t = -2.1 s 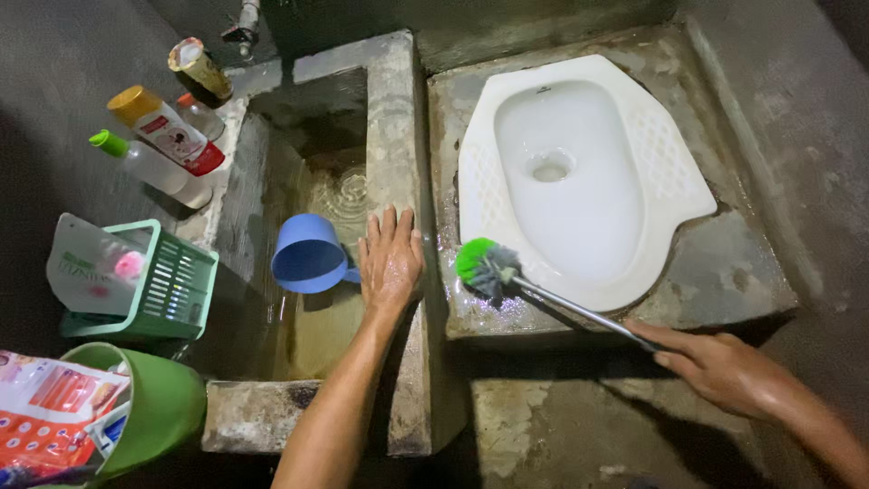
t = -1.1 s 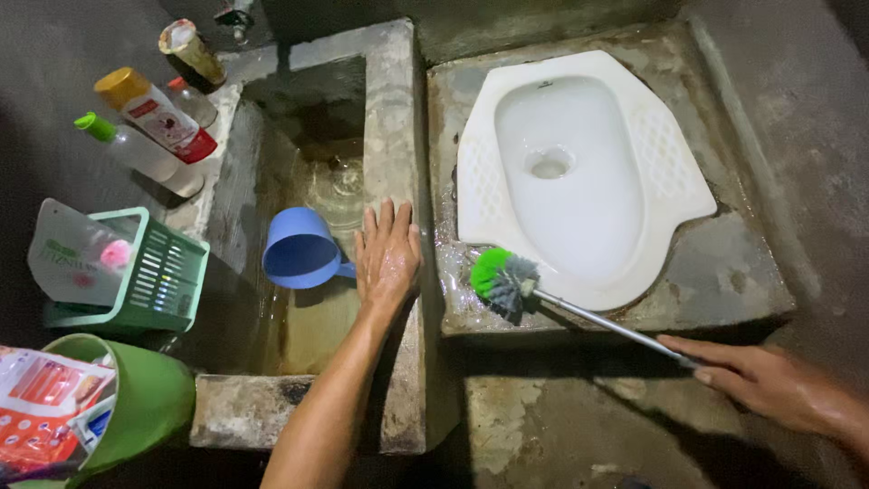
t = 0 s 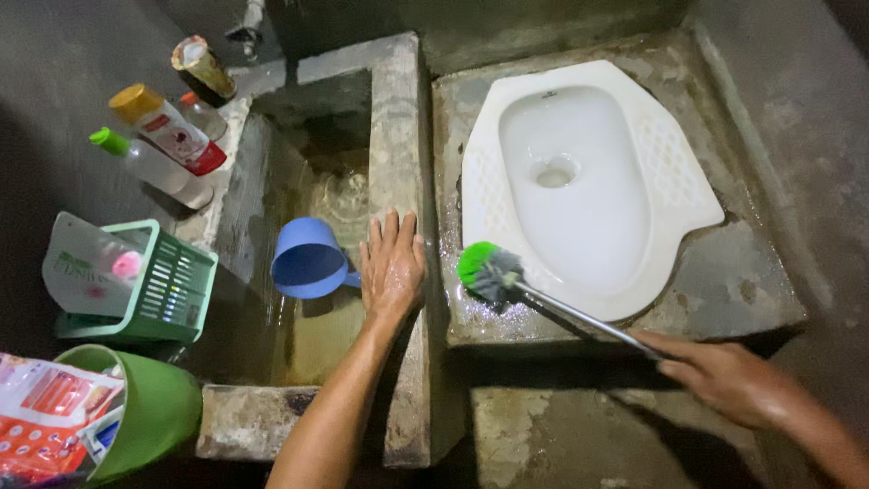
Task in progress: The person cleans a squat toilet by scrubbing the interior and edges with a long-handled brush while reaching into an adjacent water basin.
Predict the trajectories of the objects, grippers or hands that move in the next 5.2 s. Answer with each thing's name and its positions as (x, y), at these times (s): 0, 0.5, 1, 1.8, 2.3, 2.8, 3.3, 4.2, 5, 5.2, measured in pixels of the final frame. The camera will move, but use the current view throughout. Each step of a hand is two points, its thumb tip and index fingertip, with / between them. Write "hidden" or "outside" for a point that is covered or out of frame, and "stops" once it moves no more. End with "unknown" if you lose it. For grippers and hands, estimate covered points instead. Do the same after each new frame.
green and gray long-handled toilet brush: (551, 302) (563, 312) (576, 315) (525, 313) (522, 310) (527, 304) (519, 284) (468, 116) (463, 116) (460, 133)
right hand: (662, 369)/(638, 341) (682, 378)/(655, 349) (698, 378)/(670, 350) (635, 371)/(607, 339) (627, 369)/(605, 335) (638, 371)/(614, 338) (625, 354)/(608, 320) (507, 164)/(492, 140) (486, 160)/(481, 133) (481, 181)/(475, 160)

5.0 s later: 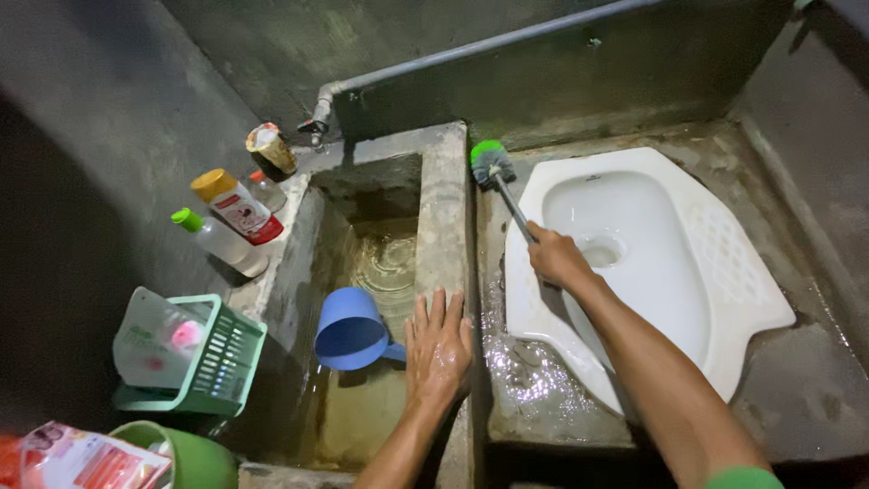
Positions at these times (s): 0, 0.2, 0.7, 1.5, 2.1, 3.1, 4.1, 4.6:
green and gray long-handled toilet brush: (511, 202) (507, 218) (538, 200) (563, 202) (569, 201) (644, 189) (572, 203) (628, 201)
right hand: (534, 244)/(528, 218) (529, 265)/(521, 242) (573, 249)/(563, 222) (594, 250)/(588, 224) (596, 250)/(592, 225) (647, 246)/(653, 220) (587, 255)/(587, 228) (631, 257)/(633, 232)

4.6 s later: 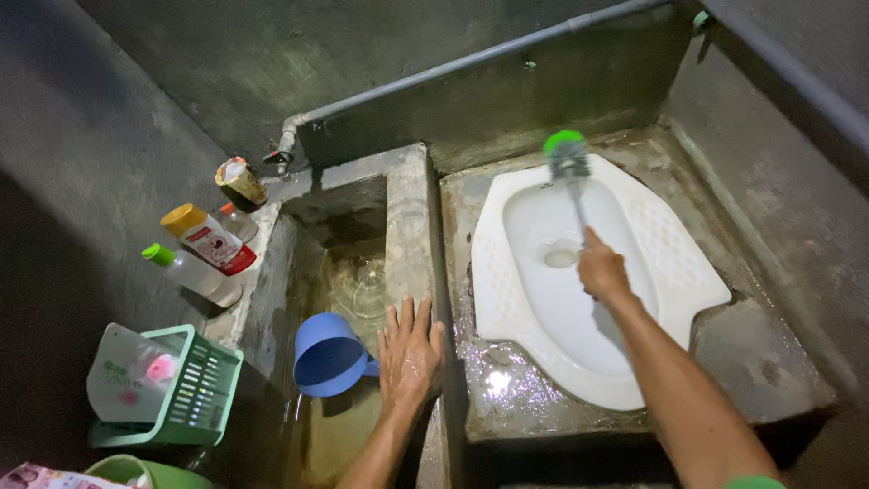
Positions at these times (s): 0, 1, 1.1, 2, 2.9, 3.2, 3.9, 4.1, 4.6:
green and gray long-handled toilet brush: (577, 201) (552, 217) (588, 197) (550, 220) (582, 215) (566, 222) (528, 224) (530, 220) (577, 187)
left hand: (438, 325)/(423, 297) (453, 294)/(434, 264) (446, 289)/(421, 257) (441, 297)/(420, 262) stops
right hand: (585, 252)/(585, 229) (574, 262)/(572, 238) (595, 247)/(602, 225) (568, 264)/(569, 242) (596, 258)/(602, 234) (578, 269)/(581, 244) (553, 269)/(551, 243) (561, 260)/(559, 237) (562, 229)/(566, 208)

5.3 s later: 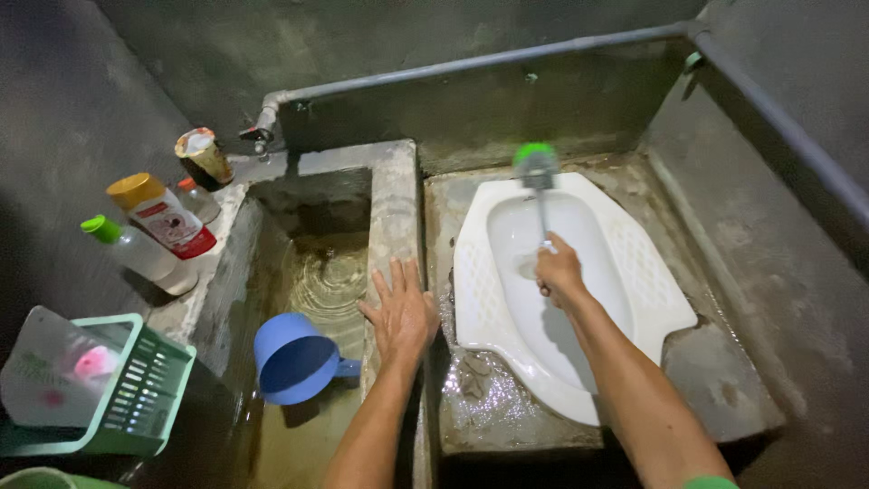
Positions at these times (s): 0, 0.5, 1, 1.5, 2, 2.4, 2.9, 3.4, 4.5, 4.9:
green and gray long-handled toilet brush: (540, 208) (486, 216) (505, 242) (507, 232) (505, 258) (514, 295) (501, 254) (504, 260) (540, 362) (523, 313)
right hand: (543, 251)/(546, 234) (504, 263)/(506, 241) (540, 301)/(536, 276) (531, 286)/(528, 259) (545, 316)/(541, 291) (570, 365)/(560, 331) (545, 319)/(539, 292) (549, 326)/(545, 299) (624, 462)/(608, 417) (582, 393)/(575, 351)

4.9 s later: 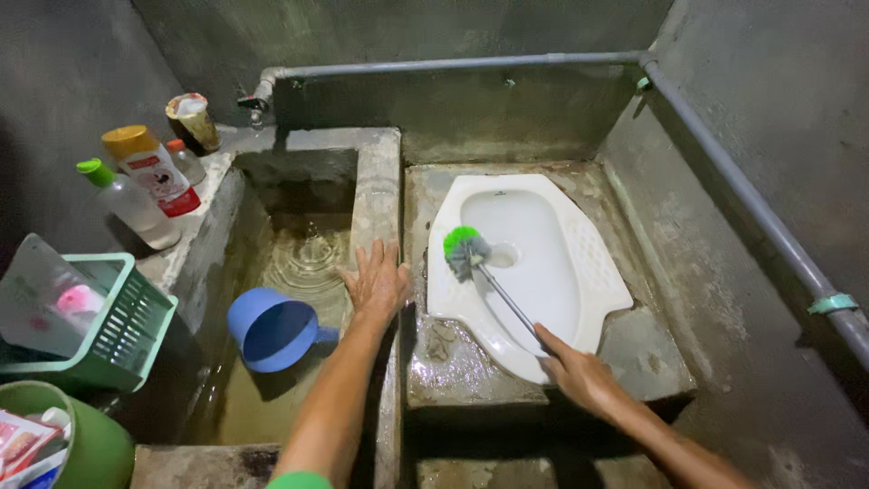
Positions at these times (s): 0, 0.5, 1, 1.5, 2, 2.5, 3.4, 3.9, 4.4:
green and gray long-handled toilet brush: (496, 287) (493, 282) (505, 329) (485, 302) (481, 263) (489, 317) (475, 272) (481, 325) (468, 275)
right hand: (542, 358)/(539, 323) (538, 350)/(531, 321) (579, 416)/(567, 380) (554, 383)/(543, 354) (520, 330)/(516, 299) (558, 399)/(546, 367) (520, 336)/(515, 308) (558, 410)/(541, 372) (515, 340)/(509, 312)

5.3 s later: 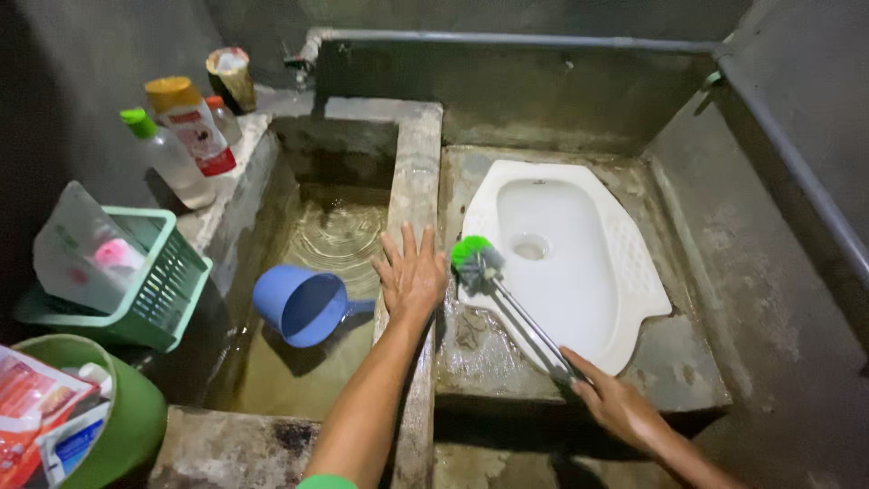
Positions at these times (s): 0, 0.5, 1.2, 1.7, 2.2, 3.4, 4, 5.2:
green and gray long-handled toilet brush: (512, 300) (507, 244) (510, 251) (515, 295) (526, 316) (585, 313) (568, 303) (579, 311)
left hand: (441, 257)/(425, 227) (443, 254)/(429, 224) (439, 256)/(425, 226) (443, 257)/(429, 226) (445, 254)/(430, 224) (520, 323)/(499, 277) (532, 343)/(495, 290) (537, 349)/(500, 291)
right hand: (575, 385)/(564, 347) (539, 312)/(537, 282) (545, 316)/(543, 288) (572, 373)/(565, 338) (590, 399)/(578, 360) (648, 393)/(634, 360) (599, 354)/(591, 326) (628, 374)/(614, 345)

